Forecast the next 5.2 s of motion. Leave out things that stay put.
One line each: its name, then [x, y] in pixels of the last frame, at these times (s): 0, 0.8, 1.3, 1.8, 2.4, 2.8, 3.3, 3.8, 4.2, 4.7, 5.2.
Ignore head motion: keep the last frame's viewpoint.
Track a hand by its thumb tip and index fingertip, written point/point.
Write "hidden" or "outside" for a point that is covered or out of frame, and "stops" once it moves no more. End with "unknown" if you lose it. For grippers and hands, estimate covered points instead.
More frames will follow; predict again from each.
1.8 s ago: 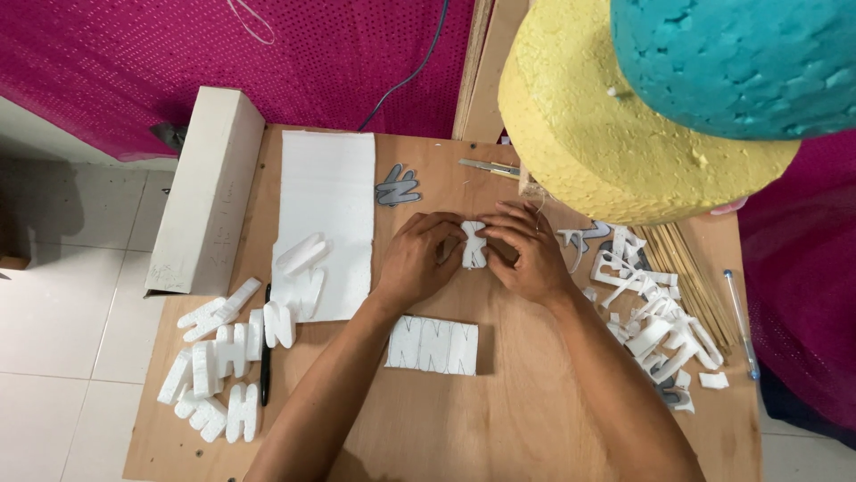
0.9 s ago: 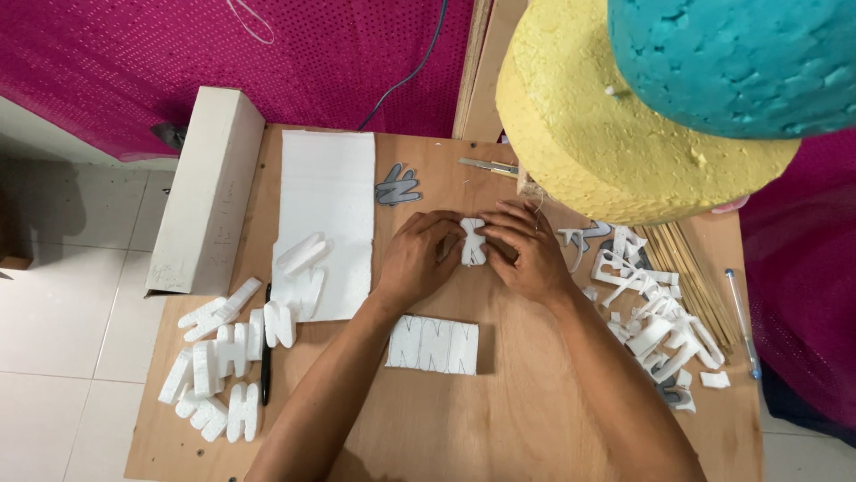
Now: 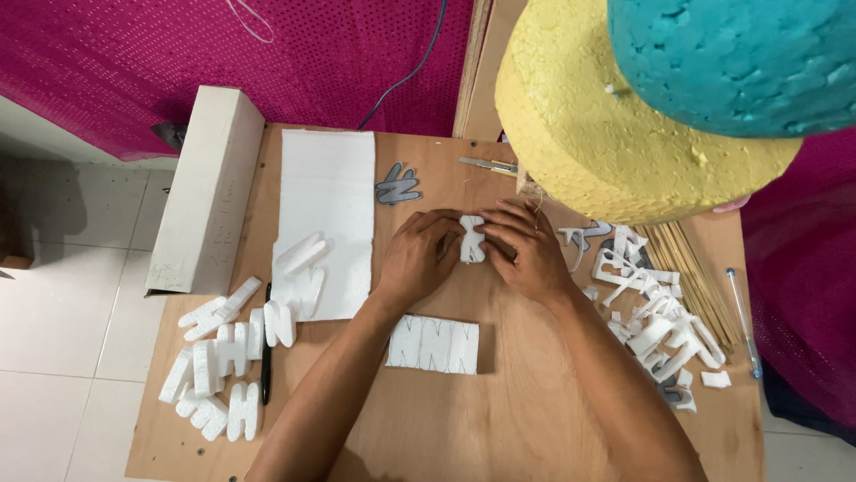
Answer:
white foam letter N: [472, 238] [471, 236] [471, 235] [470, 233] [469, 232] [469, 230] [470, 229] [472, 221] [484, 211] [520, 262] [505, 352]
left hand: [458, 239]/[462, 232] [456, 236]/[461, 231] [456, 235]/[460, 231] [458, 237]/[461, 228] [456, 236]/[459, 226] [458, 236]/[460, 225] [456, 234]/[461, 222] [440, 224]/[457, 215] [420, 222]/[437, 212] [420, 253]/[425, 233] [503, 366]/[501, 336]
right hand: [483, 244]/[477, 228] [482, 241]/[479, 228] [481, 239]/[477, 227] [481, 239]/[478, 226] [480, 237]/[477, 224] [479, 236]/[478, 222] [478, 235]/[477, 220] [483, 230]/[484, 214] [490, 231]/[491, 199] [507, 271]/[532, 247] [498, 361]/[539, 368]

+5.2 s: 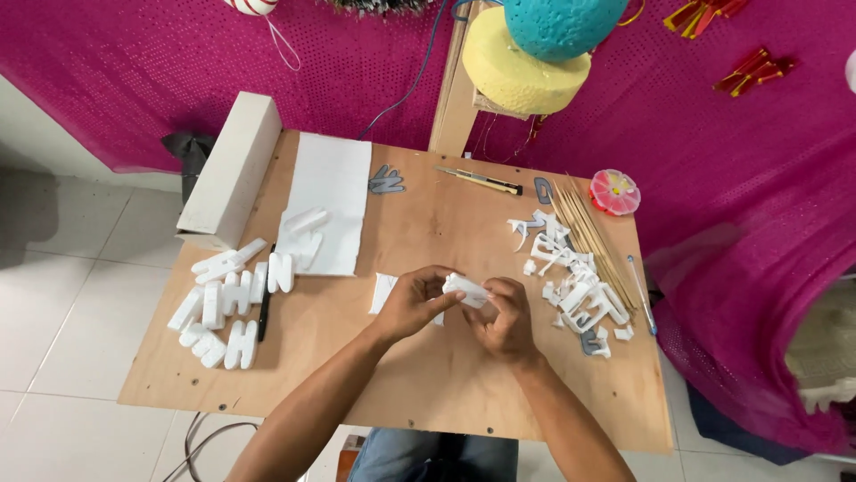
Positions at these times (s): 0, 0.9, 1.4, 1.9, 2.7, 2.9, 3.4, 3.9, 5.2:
white foam letter N: [465, 291] [489, 268] [476, 274] [489, 278] [474, 277] [474, 276] [473, 275] [473, 275] [473, 293]
left hand: [464, 300]/[462, 280] [466, 311]/[475, 299] [554, 317]/[577, 288] [483, 289]/[477, 273] [468, 275]/[469, 265] [468, 274]/[467, 264] [467, 274]/[467, 267] [466, 274]/[465, 267] [467, 285]/[464, 263]
right hand: [460, 302]/[491, 297] [484, 282]/[508, 257] [466, 287]/[481, 264] [475, 286]/[502, 264] [510, 272]/[497, 258] [511, 270]/[496, 259] [507, 271]/[490, 264] [506, 277]/[488, 264] [475, 305]/[469, 275]

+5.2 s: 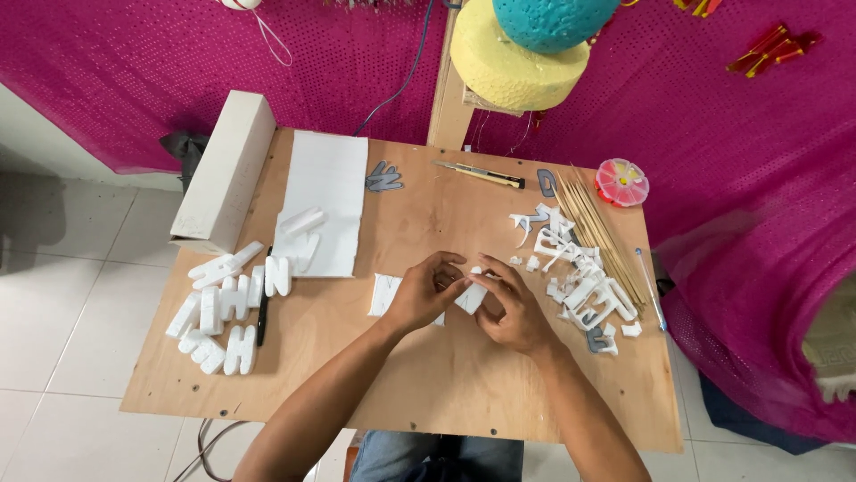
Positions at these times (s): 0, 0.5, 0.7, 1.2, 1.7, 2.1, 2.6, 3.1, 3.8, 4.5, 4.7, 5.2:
white foam letter N: [472, 293] [471, 286] [477, 267] [465, 253] [449, 250] stops
left hand: [466, 285]/[463, 262] [443, 264]/[442, 254] [417, 243]/[417, 237] [414, 212]/[421, 203] stops
right hand: [475, 305]/[468, 275] [474, 308]/[477, 278] [471, 285]/[486, 259] [463, 275]/[467, 231] [451, 278]/[456, 244] [448, 272]/[449, 245] [448, 268]/[448, 244] stops

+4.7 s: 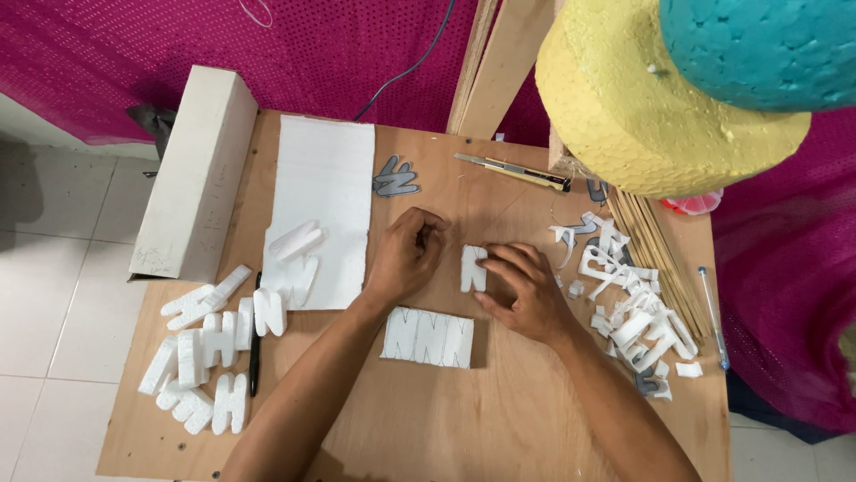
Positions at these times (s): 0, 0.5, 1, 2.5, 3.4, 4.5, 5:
white foam letter N: [473, 269] [474, 267] [476, 266] [477, 258] [477, 253] [478, 247] [478, 244]
right hand: [477, 294]/[478, 265] [476, 292]/[479, 264] [477, 291]/[481, 262] [478, 282]/[481, 251] [478, 276]/[481, 245] [478, 271]/[482, 241] [479, 267]/[484, 238]

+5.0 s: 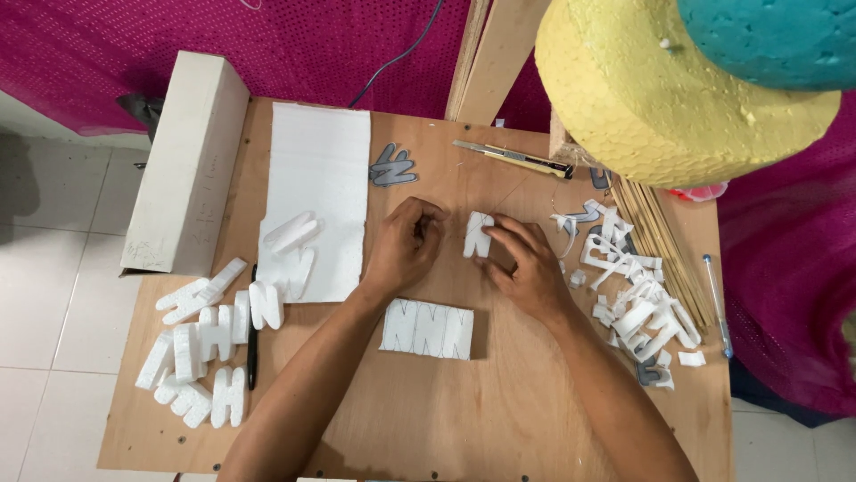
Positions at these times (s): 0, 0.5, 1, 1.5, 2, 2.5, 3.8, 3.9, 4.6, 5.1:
white foam letter N: [477, 234] [479, 231] [480, 230] [502, 233] [503, 251] [503, 252] [504, 254] [503, 254] [470, 268] [470, 269]
left hand: [434, 223]/[442, 220] [433, 222]/[441, 219] [434, 224]/[442, 219] [432, 221]/[439, 216] [450, 209]/[476, 204] [455, 219]/[476, 223] [590, 389]/[603, 384] [543, 396]/[555, 395] [450, 292]/[458, 267] [453, 291]/[461, 264]
right hand: [478, 257]/[483, 228] [477, 257]/[486, 226] [479, 255]/[488, 225] [499, 256]/[511, 228] [503, 274]/[507, 245] [503, 274]/[507, 245] [502, 281]/[513, 250] [497, 277]/[511, 247] [479, 293]/[475, 267] [482, 297]/[483, 269]

